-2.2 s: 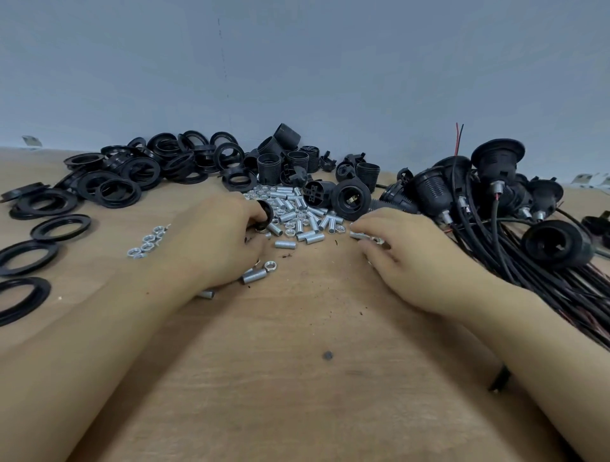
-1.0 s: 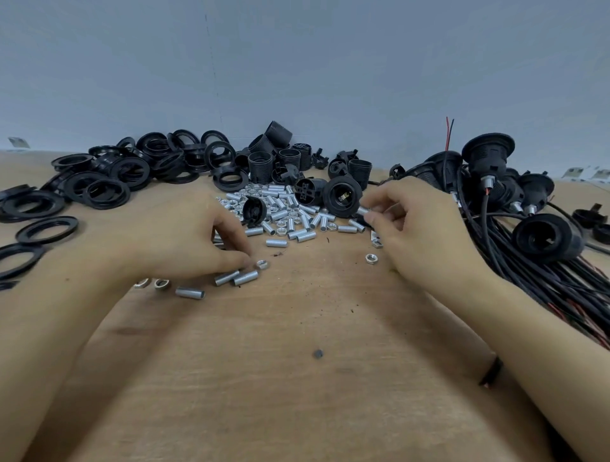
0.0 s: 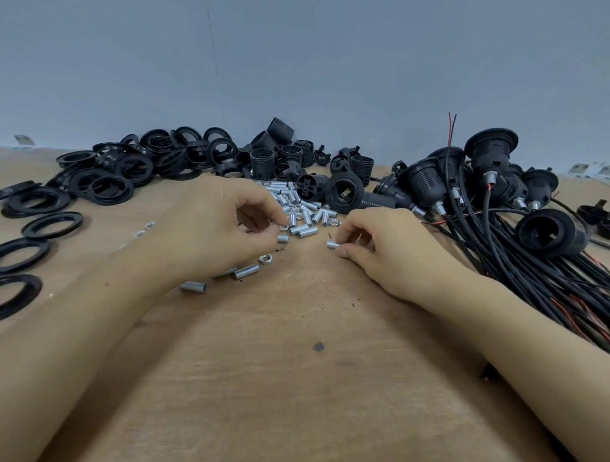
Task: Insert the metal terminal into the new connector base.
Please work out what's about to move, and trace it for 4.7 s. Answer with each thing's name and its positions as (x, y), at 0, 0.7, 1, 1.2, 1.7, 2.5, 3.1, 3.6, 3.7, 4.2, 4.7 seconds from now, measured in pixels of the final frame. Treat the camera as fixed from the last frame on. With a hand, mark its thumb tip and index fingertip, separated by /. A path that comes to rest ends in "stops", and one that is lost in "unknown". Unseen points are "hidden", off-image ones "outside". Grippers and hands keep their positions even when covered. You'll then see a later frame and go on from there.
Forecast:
threaded metal tube: (333, 245) (317, 223) (323, 214) (324, 217) (318, 218) (327, 208) (325, 211) (326, 213) (326, 212) (325, 206) (325, 218)
metal hex nut: (284, 228) (312, 206) (316, 214) (321, 217) (314, 217) (319, 207) (319, 211) (322, 213) (322, 212) (316, 204) (322, 215)
left hand: (277, 234)/(287, 228) (307, 220)/(306, 200) (311, 217)/(316, 206) (313, 220)/(319, 210) (306, 215)/(321, 216) (311, 210)/(327, 210) (314, 214)/(326, 215) (311, 213)/(327, 217) (312, 214)/(327, 215) (317, 216)/(321, 201) (314, 209)/(327, 219)
right hand: (333, 246)/(335, 241) (320, 226)/(322, 215) (328, 221)/(327, 215) (328, 220)/(327, 213) (331, 217)/(329, 215) (338, 213)/(338, 208) (329, 216)/(332, 211) (340, 213)/(338, 216) (335, 215)/(337, 211) (337, 210)/(331, 210) (333, 216)/(328, 209)

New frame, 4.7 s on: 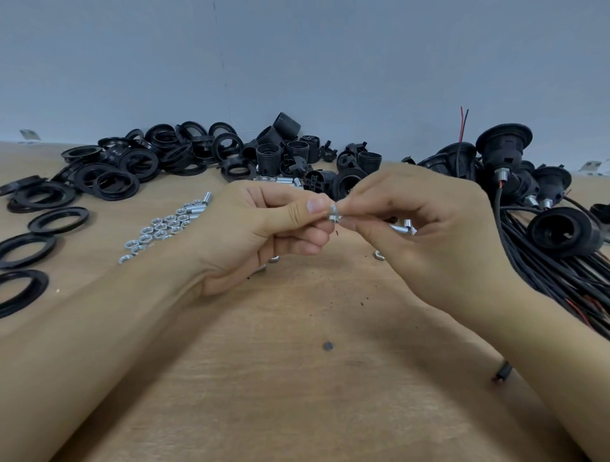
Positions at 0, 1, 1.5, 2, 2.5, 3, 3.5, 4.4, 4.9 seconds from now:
threaded metal tube: (335, 215) (334, 210) (355, 202) (358, 202) (372, 192) (352, 199) (362, 196) stops
metal hex nut: (333, 211) (343, 205) (347, 202) (357, 202) (374, 192) (355, 199) (365, 196) hidden hidden
black cap with fitted metal stem: hidden hidden hidden hidden (261, 206) (296, 176) (266, 188) (262, 186) (259, 184)
left hand: (325, 206)/(337, 216) (334, 231)/(340, 204) (291, 157)/(324, 154) (273, 125)/(320, 170) (271, 219)/(277, 187) (303, 205)/(289, 163) (285, 196)/(286, 179) (296, 172)/(296, 159) (288, 136)/(291, 117)
right hand: (343, 213)/(339, 206) (344, 200)/(345, 217) (363, 179)/(362, 213) (368, 178)/(365, 215) (384, 176)/(379, 203) (361, 199)/(357, 191) (372, 191)/(368, 187) stops

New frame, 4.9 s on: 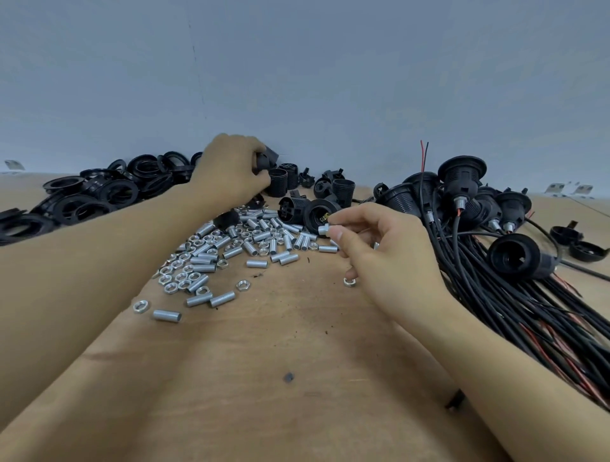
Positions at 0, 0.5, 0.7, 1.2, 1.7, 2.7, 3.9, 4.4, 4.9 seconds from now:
threaded metal tube: (324, 230) (301, 233) (304, 235) (294, 243) (296, 242) (301, 234) (301, 241) (300, 246) (296, 241)
metal hex nut: hidden (297, 234) (299, 235) (292, 244) (294, 242) (295, 234) (292, 240) (291, 247) (291, 242)
black connector base cap: (261, 162) (278, 231) (282, 232) (276, 236) (282, 232) (274, 231) (272, 242) (270, 248) (273, 235)
left hand: (263, 167)/(266, 149) (273, 247)/(282, 211) (279, 250)/(287, 213) (285, 257)/(285, 220) (284, 258)/(283, 220) (286, 256)/(277, 213) (270, 239)/(282, 230) (270, 227)/(278, 246) (279, 256)/(284, 216)
right hand: (332, 226)/(326, 220) (305, 236)/(298, 224) (307, 239)/(301, 232) (301, 244)/(296, 241) (302, 238)/(302, 251) (310, 240)/(298, 230) (307, 241)/(309, 248) (302, 248)/(303, 256) (307, 231)/(313, 283)

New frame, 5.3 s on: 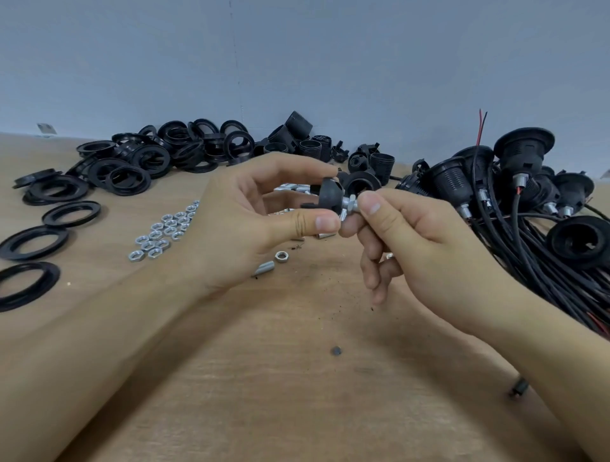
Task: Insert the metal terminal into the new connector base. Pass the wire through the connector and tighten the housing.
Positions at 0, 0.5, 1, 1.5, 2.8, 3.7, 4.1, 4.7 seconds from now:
threaded metal tube: (351, 203) (359, 202) (362, 196) (369, 204) (360, 211) (338, 189) (329, 180) hidden
black connector base cap: (330, 196) (334, 195) (332, 191) (340, 199) (336, 208) (332, 216) (321, 211) (321, 202)
black two-core cable: hidden hidden hidden hidden hidden (564, 174) (539, 165) (494, 150)
left hand: (345, 227)/(334, 174) (343, 226)/(336, 170) (347, 220)/(336, 165) (355, 228)/(342, 172) (355, 231)/(343, 185) (352, 241)/(339, 198) (335, 195)/(334, 199) (316, 172)/(334, 194)
right hand: (363, 196)/(349, 242) (363, 191)/(349, 246) (360, 208)/(363, 191) (387, 169)/(364, 229) (392, 193)/(407, 247) (569, 165)/(574, 185) unknown

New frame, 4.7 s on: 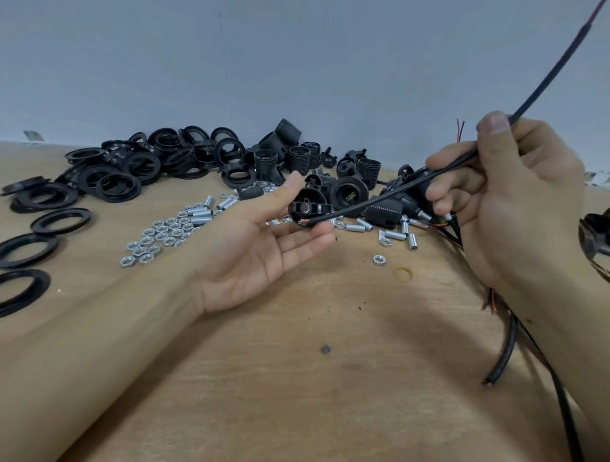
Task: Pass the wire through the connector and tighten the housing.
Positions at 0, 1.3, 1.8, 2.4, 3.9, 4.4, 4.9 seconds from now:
threaded metal tube: hidden hidden hidden hidden (485, 218) (433, 264) hidden
metal hex nut: hidden hidden hidden hidden (484, 210) (428, 257) hidden
black connector base cap: (309, 207) (304, 204) (302, 200) (307, 201) (479, 189) (415, 242) (414, 240)
black two-core cable: (467, 157) (473, 153) (463, 153) (469, 140) (519, 313) (477, 338) (475, 336)
black threaded socket housing: (320, 186) (320, 186) (320, 186) (320, 186) (320, 186) (320, 186) (312, 169)
left hand: (303, 178)/(321, 199) (302, 175)/(322, 196) (296, 170)/(317, 192) (296, 169)/(318, 189) (355, 250)/(354, 269) (303, 199)/(303, 202) (319, 180)/(312, 152)
right hand: (496, 111)/(482, 131) (510, 100)/(503, 119) (492, 91)/(497, 114) (492, 85)/(504, 117) (467, 139)/(453, 171) (389, 181)/(371, 197) (389, 195)/(383, 190)

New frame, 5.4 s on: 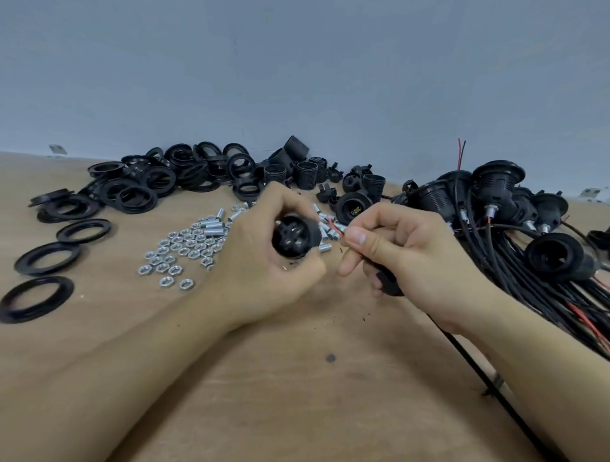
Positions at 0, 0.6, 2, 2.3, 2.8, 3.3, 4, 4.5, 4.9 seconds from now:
black connector base cap: (390, 281) (379, 285) (385, 286) (385, 285) (383, 264) (384, 264) (372, 268) (371, 274) (376, 269)
black two-core cable: (474, 367) (466, 375) (467, 370) (468, 370) (477, 392) (476, 386) (465, 388) (476, 403) (469, 386)
black threaded socket housing: (295, 236) (289, 237) (305, 250) (303, 250) (305, 254) (304, 254) (307, 265) (312, 271) (310, 261)
left hand: (322, 246)/(312, 217) (337, 222)/(330, 240) (333, 254)/(330, 243) (332, 252)/(328, 242) (337, 263)/(331, 251) (335, 265)/(332, 256) (339, 274)/(329, 267) (332, 284)/(332, 277) (335, 275)/(326, 244)
right hand: (346, 233)/(349, 245) (349, 228)/(348, 244) (337, 232)/(338, 252) (337, 232)/(342, 255) (330, 242)/(331, 252) (328, 250)/(329, 258) (316, 260)/(322, 268) (314, 266)/(325, 275) (321, 252)/(320, 251)

